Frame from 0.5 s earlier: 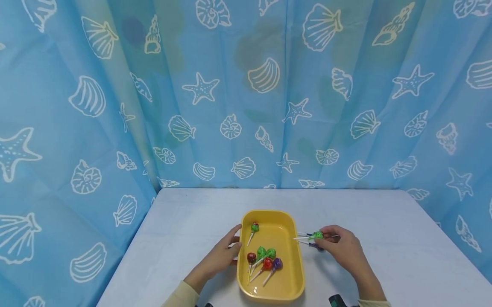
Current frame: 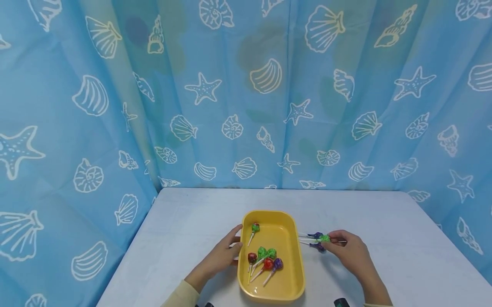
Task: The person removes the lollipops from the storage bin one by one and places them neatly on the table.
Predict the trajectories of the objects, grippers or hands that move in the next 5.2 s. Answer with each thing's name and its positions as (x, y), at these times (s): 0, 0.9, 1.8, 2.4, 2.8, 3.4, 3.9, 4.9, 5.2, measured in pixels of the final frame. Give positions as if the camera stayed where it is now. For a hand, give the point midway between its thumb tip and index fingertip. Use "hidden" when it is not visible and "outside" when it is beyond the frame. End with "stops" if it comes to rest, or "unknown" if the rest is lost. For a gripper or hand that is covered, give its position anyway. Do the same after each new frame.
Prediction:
green lollipop: (324, 240) (321, 252) (321, 255) stops
right hand: (325, 236) (325, 250) (324, 253) (325, 246) (318, 237) (299, 224) (293, 220) (282, 216) (277, 217)

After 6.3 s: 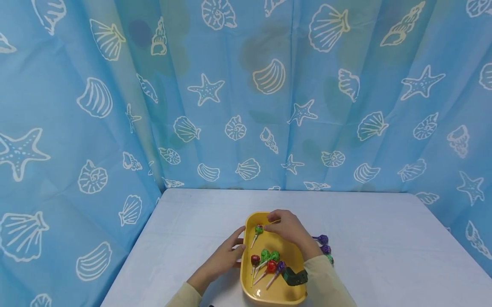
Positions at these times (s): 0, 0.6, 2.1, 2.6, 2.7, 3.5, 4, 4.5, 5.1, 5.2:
green lollipop with red top: (259, 230) (259, 230) (261, 239) (262, 241) (262, 241) (263, 236) (267, 231) (278, 231) (290, 233) (291, 233)
right hand: (269, 220) (267, 222) (264, 238) (265, 240) (265, 239) (266, 236) (272, 229) (281, 229) (294, 231) (295, 231)

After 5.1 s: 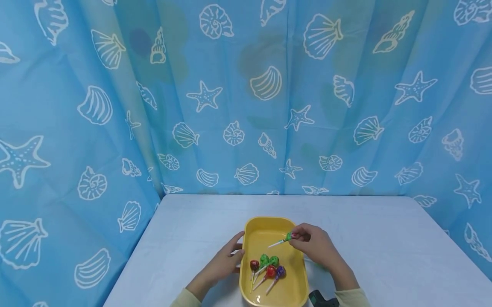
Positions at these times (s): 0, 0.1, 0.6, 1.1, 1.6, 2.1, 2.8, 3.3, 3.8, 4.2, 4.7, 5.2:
green lollipop with red top: (289, 237) (290, 237) (300, 237) (313, 242) (319, 245) (326, 250) (331, 258) (329, 266) (329, 272) (328, 274) stops
right hand: (292, 236) (293, 235) (302, 235) (313, 237) (318, 241) (325, 246) (332, 253) (331, 262) (331, 270) (330, 271) (331, 272) (332, 268)

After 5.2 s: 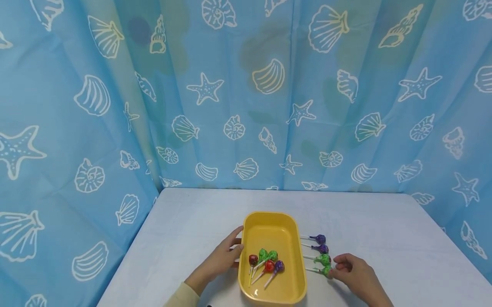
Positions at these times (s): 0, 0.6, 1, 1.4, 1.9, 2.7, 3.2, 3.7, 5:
right hand: (330, 263) (321, 246) (310, 238) (302, 231) (292, 228) (276, 230) (267, 234) (264, 244) (263, 249)

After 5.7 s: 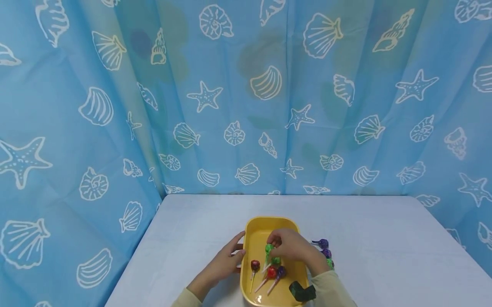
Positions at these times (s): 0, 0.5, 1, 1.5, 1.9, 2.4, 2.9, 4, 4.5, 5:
green lollipop: (269, 249) (275, 246) (280, 243) (287, 239) (291, 239) (299, 240) (310, 244) (334, 262) (336, 275) (334, 284)
right hand: (273, 247) (278, 244) (283, 241) (288, 235) (293, 236) (300, 236) (309, 240) (332, 257) (334, 271) (334, 280)

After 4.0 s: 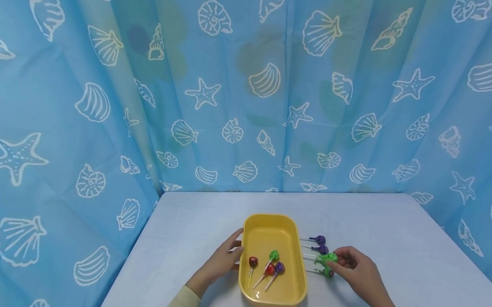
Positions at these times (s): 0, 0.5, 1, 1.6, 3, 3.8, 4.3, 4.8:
green lollipop: (331, 258) (333, 271) (331, 279) (332, 283) stops
right hand: (329, 253) (330, 267) (330, 276) (331, 280) (333, 280) (332, 278) (326, 261) (313, 246)

